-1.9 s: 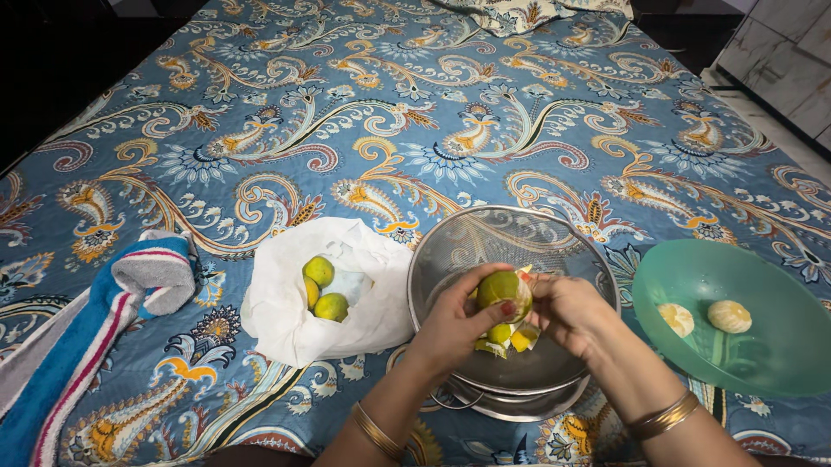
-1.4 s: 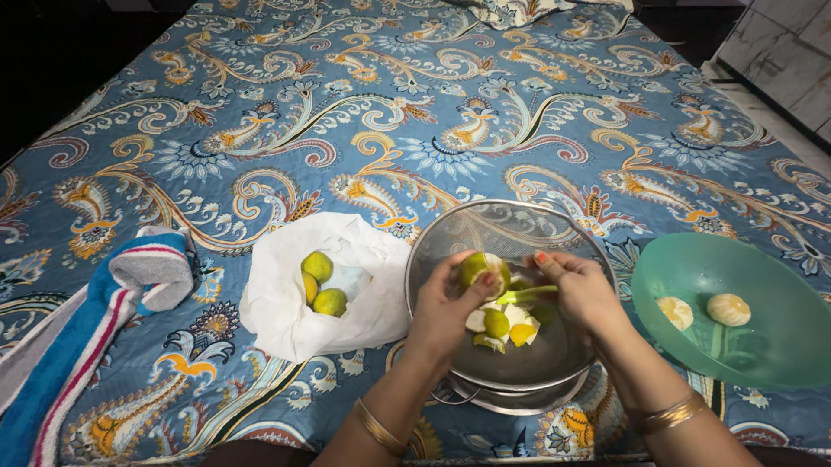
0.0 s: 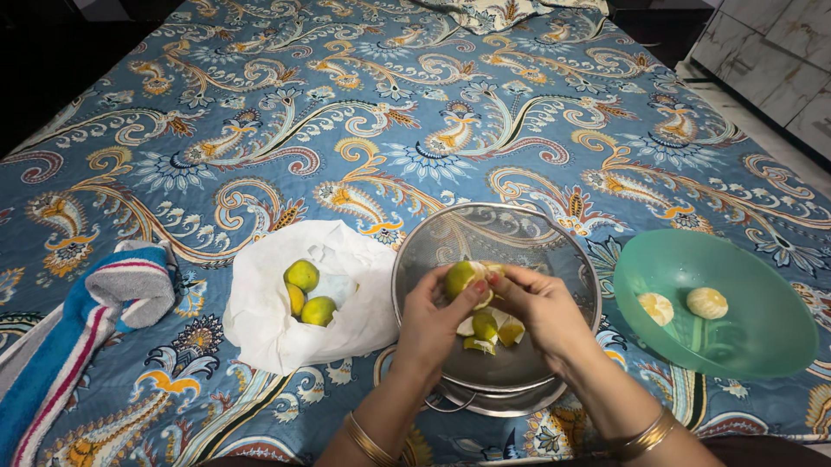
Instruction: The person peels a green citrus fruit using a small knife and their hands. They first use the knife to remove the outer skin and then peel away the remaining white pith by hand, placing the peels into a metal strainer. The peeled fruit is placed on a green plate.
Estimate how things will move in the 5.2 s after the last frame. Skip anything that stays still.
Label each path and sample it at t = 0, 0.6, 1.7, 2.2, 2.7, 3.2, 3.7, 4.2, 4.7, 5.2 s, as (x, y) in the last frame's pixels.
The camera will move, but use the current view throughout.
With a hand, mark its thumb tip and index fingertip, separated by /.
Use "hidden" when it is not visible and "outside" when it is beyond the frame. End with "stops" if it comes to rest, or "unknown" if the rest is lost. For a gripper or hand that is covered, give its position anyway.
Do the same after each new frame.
green citrus fruit: (469, 283) (492, 291) (461, 281) (469, 285) (467, 281) (496, 302) (486, 288) (468, 286) (470, 288) (477, 291)
left hand: (476, 288)/(463, 266) (502, 306)/(496, 272) (475, 285)/(460, 267) (481, 290)/(463, 271) (479, 284)/(465, 263) (516, 322)/(499, 279) (503, 301)/(487, 265) (476, 283)/(461, 270) (487, 289)/(477, 274) (491, 295)/(483, 279)
right hand: (496, 280)/(479, 276) (521, 277)/(509, 274) (494, 288)/(485, 270) (500, 285)/(496, 273) (496, 279)/(481, 273) (516, 270)/(508, 273) (530, 272)/(515, 273) (508, 290)/(498, 278) (501, 296)/(497, 285) (506, 295)/(508, 291)

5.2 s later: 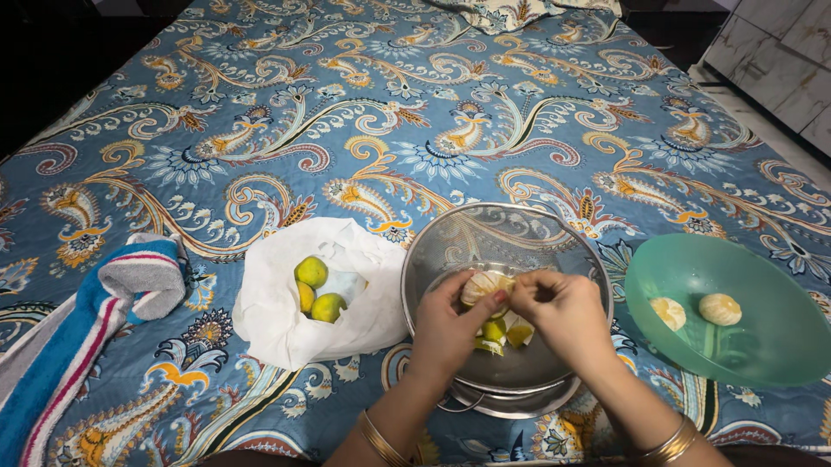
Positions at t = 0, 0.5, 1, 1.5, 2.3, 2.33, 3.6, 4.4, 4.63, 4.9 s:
green citrus fruit: (486, 291) (484, 286) (518, 303) (482, 280) (478, 285) (478, 286) (499, 293) (509, 289) (487, 285) (478, 284)
left hand: (501, 295)/(493, 278) (490, 288)/(486, 268) (526, 322)/(516, 279) (484, 282)/(475, 267) (497, 293)/(470, 269) (497, 292)/(470, 269) (511, 303)/(499, 273) (513, 300)/(506, 271) (491, 289)/(476, 270) (490, 288)/(483, 269)
right hand: (515, 295)/(517, 292) (512, 283)/(499, 281) (531, 278)/(519, 278) (530, 284)/(523, 285) (512, 296)/(504, 284) (510, 296)/(504, 284) (527, 270)/(518, 276) (539, 278)/(527, 281) (528, 280)/(520, 276) (514, 288)/(505, 271)

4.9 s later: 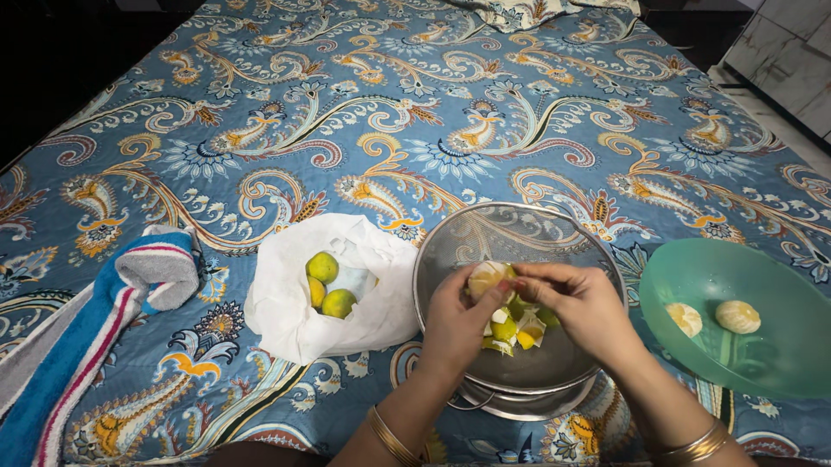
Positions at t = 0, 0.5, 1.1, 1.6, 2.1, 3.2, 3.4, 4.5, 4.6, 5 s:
green citrus fruit: (490, 283) (494, 286) (500, 286) (502, 280) (535, 305) (493, 289) (496, 291) (511, 292) (515, 296) (528, 299)
left hand: (502, 287)/(495, 268) (509, 290)/(488, 270) (510, 291)/(509, 276) (509, 286)/(500, 260) (539, 323)/(535, 277) (509, 293)/(494, 275) (512, 297)/(496, 280) (524, 303)/(512, 273) (526, 310)/(515, 276) (531, 314)/(529, 279)
right hand: (526, 288)/(517, 271) (516, 294)/(521, 274) (544, 274)/(534, 278) (534, 271)/(518, 268) (545, 281)/(536, 277) (521, 295)/(518, 279) (519, 296)/(523, 280) (541, 276)/(531, 277) (546, 277)/(536, 279) (558, 280)/(546, 277)

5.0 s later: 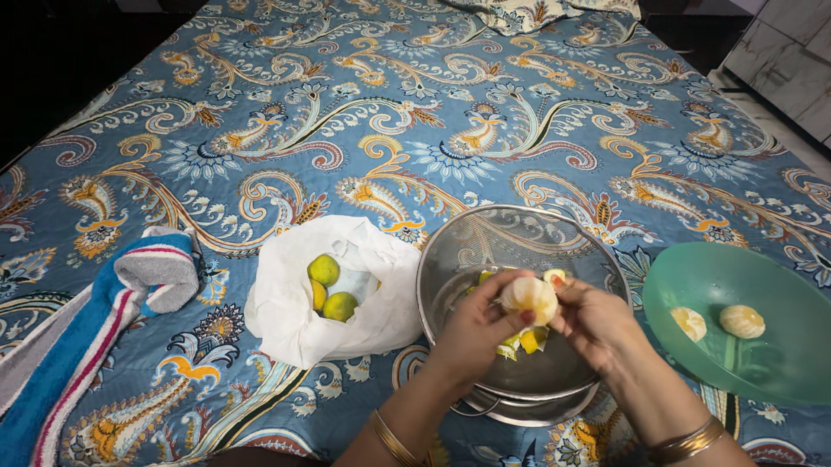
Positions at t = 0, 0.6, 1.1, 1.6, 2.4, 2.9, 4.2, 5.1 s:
green citrus fruit: (528, 301) (486, 282) (483, 286) (487, 289) (490, 293) (492, 288) (480, 275) (485, 278)
small green-handled knife: hidden (531, 304) hidden hidden (531, 264) (520, 282) (505, 271) (504, 275)
left hand: (532, 316)/(530, 281) (495, 279)/(496, 274) (478, 272)/(491, 273) (475, 274)/(491, 279) (471, 274)/(497, 286) (483, 280)/(498, 273) (491, 278)/(482, 257) (494, 279)/(484, 261)
right hand: (559, 282)/(547, 279) (546, 292)/(537, 285) (529, 310)/(523, 306) (525, 321)/(517, 301) (538, 275)/(535, 290) (512, 304)/(514, 309) (503, 288)/(504, 305) (507, 290)/(503, 319)

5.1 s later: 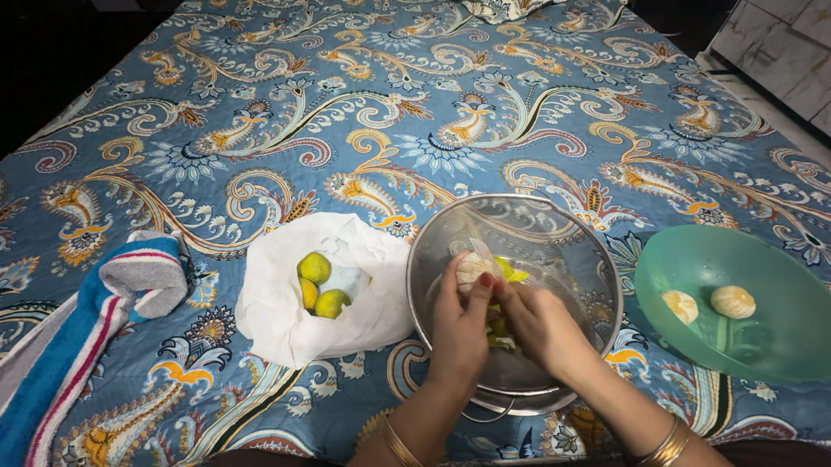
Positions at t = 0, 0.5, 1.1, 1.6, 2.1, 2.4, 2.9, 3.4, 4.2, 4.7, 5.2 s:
green citrus fruit: (476, 274) (480, 276) (482, 278) (493, 280) (489, 281) (482, 279) (484, 290) (488, 286) (486, 291) stops
small green-handled knife: (496, 270) (498, 268) (494, 274) (519, 288) (507, 276) (514, 262) (533, 264) (519, 285) (509, 281) stops
left hand: (486, 275)/(475, 256) (490, 278)/(477, 256) (488, 280)/(477, 260) (489, 273)/(494, 253) (478, 275)/(488, 263) (464, 270)/(479, 262) (470, 282)/(478, 265) (469, 277)/(481, 262) (464, 271)/(486, 275) (465, 269)/(489, 274) (467, 269)/(493, 274)
right hand: (500, 285)/(497, 315) (502, 282)/(502, 308) (503, 284)/(504, 326) (526, 271)/(542, 320) (516, 281)/(507, 302) (520, 270)/(532, 286) (522, 285)/(536, 277) (501, 307)/(517, 280) (505, 297)/(498, 305) (504, 297)/(500, 307) (505, 297)/(499, 313)

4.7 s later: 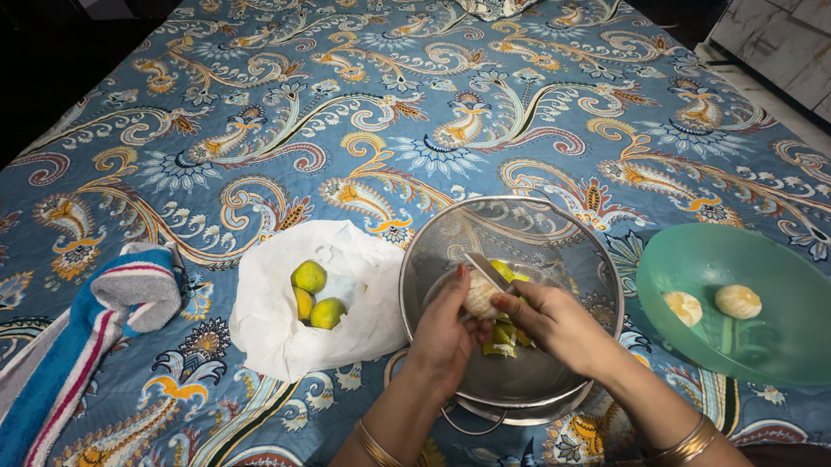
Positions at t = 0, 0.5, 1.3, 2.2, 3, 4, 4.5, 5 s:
small green-handled knife: (501, 283) (501, 285) (508, 284) (507, 290) (503, 302) (503, 287) (501, 288) (487, 317)
left hand: (458, 272)/(482, 277) (459, 272)/(486, 277) (461, 271)/(485, 276) (460, 272)/(484, 280) (470, 292)/(475, 274) (461, 287)/(469, 271) (469, 288)/(476, 268) (461, 283)/(469, 273)
right hand: (498, 300)/(495, 310) (499, 300)/(494, 316) (503, 302)/(498, 314) (496, 305)/(499, 317) (501, 310)/(506, 326) (500, 306)/(501, 304) (496, 302)/(501, 317) (494, 330)/(487, 330)

